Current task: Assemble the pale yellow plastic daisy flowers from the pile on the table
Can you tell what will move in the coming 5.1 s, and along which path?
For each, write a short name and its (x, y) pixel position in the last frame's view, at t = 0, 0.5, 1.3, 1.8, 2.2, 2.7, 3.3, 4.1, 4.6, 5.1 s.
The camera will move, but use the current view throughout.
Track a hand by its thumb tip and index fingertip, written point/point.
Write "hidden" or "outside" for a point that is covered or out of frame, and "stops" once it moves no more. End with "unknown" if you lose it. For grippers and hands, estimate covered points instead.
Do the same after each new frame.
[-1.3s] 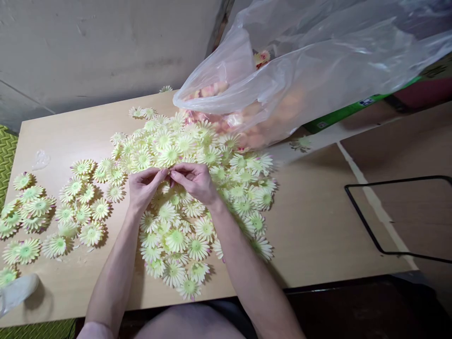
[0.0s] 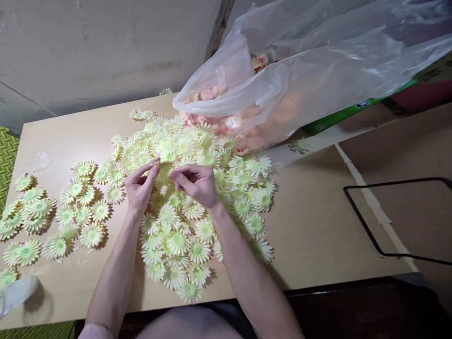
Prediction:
pale yellow daisy petal stack: (165, 153) (168, 160) (166, 155) (162, 159) (145, 163) (160, 165) (165, 155) stops
left hand: (158, 168)/(158, 166) (165, 174)/(167, 174) (166, 173)/(167, 170) (153, 167)/(157, 171) (139, 163)/(142, 169) (152, 165)/(153, 170) (161, 170)/(162, 171) (167, 173)/(166, 170) stops
right hand: (173, 178)/(172, 182) (165, 184)/(166, 177) (169, 174)/(169, 176) (174, 167)/(174, 171) (187, 159)/(185, 162) (171, 176)/(173, 178) (168, 175)/(166, 176) stops

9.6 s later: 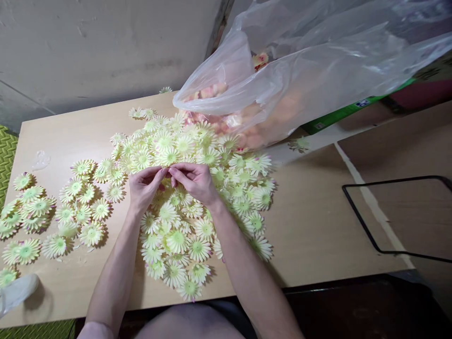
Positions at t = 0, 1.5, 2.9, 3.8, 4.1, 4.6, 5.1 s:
pale yellow daisy petal stack: (168, 156) (167, 156) (166, 155) (166, 154) (167, 154) (166, 154) (149, 165)
left hand: (168, 173)/(167, 168) (166, 170)/(161, 165) (156, 166)/(159, 161) (165, 172)/(164, 169) (165, 172)/(164, 169) (165, 173)/(166, 170) (142, 162)/(144, 161)
right hand: (170, 173)/(165, 172) (170, 172)/(168, 172) (173, 172)/(171, 168) (168, 177)/(166, 171) (169, 176)/(165, 171) (169, 175)/(166, 172) (189, 160)/(186, 165)

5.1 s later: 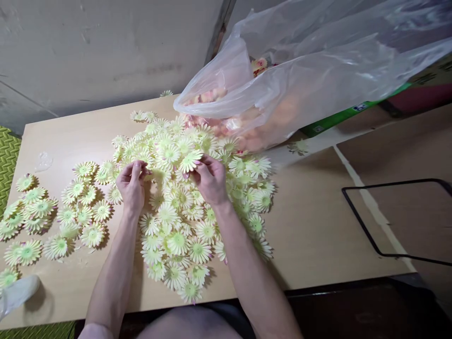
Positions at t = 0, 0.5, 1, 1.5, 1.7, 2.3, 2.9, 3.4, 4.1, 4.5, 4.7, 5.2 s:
pale yellow daisy petal stack: (150, 167) (168, 156) (167, 157) (162, 160) (144, 162) (169, 158) stops
left hand: (143, 164)/(146, 163) (166, 173)/(166, 172) (170, 176)/(167, 174) (153, 167)/(151, 173) (139, 162)/(138, 168) (164, 173)/(165, 172) (167, 172)/(165, 172) stops
right hand: (189, 162)/(186, 167) (171, 174)/(170, 175) (169, 177)/(169, 176) (172, 175)/(172, 177) (185, 164)/(182, 169) (170, 178)/(170, 170) (171, 177)/(167, 175) stops

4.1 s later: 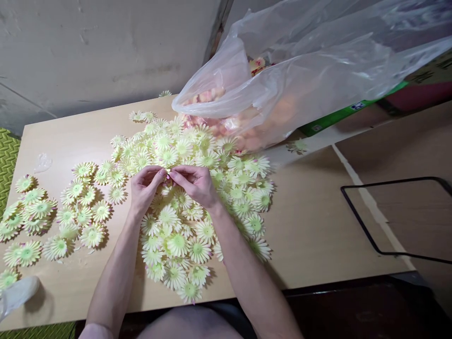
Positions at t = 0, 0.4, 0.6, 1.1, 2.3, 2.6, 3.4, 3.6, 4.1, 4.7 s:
left hand: (166, 173)/(165, 171) (167, 174)/(165, 172) (167, 174)/(166, 172) (168, 175)/(166, 172) (167, 173)/(167, 174) (157, 166)/(157, 171) (154, 169)/(155, 168) (159, 171)/(162, 171) (165, 175)/(163, 171) (161, 173)/(159, 170)
right hand: (169, 178)/(166, 173) (170, 177)/(167, 175) (170, 177)/(166, 175) (170, 177)/(166, 174) (170, 177)/(167, 175) (176, 169)/(174, 171) (181, 169)/(179, 169) (169, 177)/(168, 171) (167, 181)/(168, 173) (171, 178)/(167, 174)

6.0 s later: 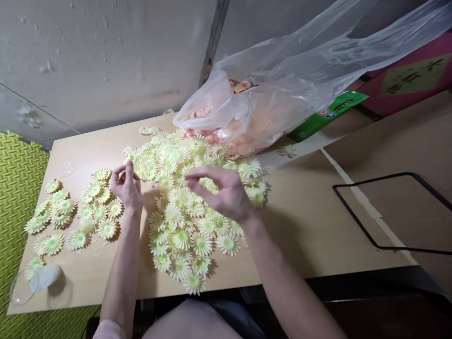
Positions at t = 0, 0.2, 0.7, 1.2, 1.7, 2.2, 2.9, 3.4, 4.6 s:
pale yellow plastic daisy: hidden hidden (100, 234) (96, 225) (84, 219) hidden hidden hidden hidden
pale yellow layered daisy: hidden hidden hidden hidden hidden (115, 210) (162, 186) (175, 193) (156, 192)
left hand: (131, 165)/(130, 169) (111, 176)/(106, 177) (109, 233)/(102, 229) (99, 228)/(95, 222) (80, 223)/(77, 216) (119, 212)/(120, 200) (153, 185)/(152, 181) (185, 199)/(175, 178) (166, 190)/(161, 183)
right hand: (187, 191)/(182, 183) (185, 271)/(172, 223) (203, 236)/(210, 202) (194, 245)/(196, 212) (217, 242)/(229, 214) (221, 252)/(231, 227) (190, 194)/(186, 185) (195, 186)/(189, 185) (185, 184)/(183, 178)

